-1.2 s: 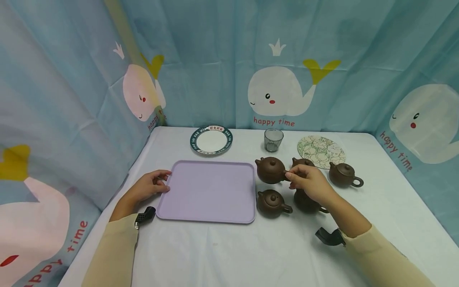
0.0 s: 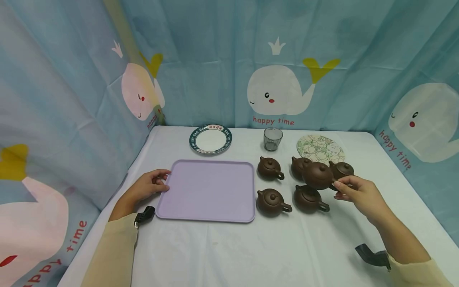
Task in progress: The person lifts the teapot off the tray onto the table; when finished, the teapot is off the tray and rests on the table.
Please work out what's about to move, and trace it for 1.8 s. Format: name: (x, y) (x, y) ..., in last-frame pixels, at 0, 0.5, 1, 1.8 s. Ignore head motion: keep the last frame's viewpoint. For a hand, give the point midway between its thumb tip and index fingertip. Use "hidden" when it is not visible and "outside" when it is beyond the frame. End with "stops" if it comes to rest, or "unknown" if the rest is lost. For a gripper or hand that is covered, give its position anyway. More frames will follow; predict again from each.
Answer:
brown clay teapot: (318, 175) (333, 182) (344, 191) (350, 200)
right hand: (332, 185) (347, 195) (358, 206) (364, 214)

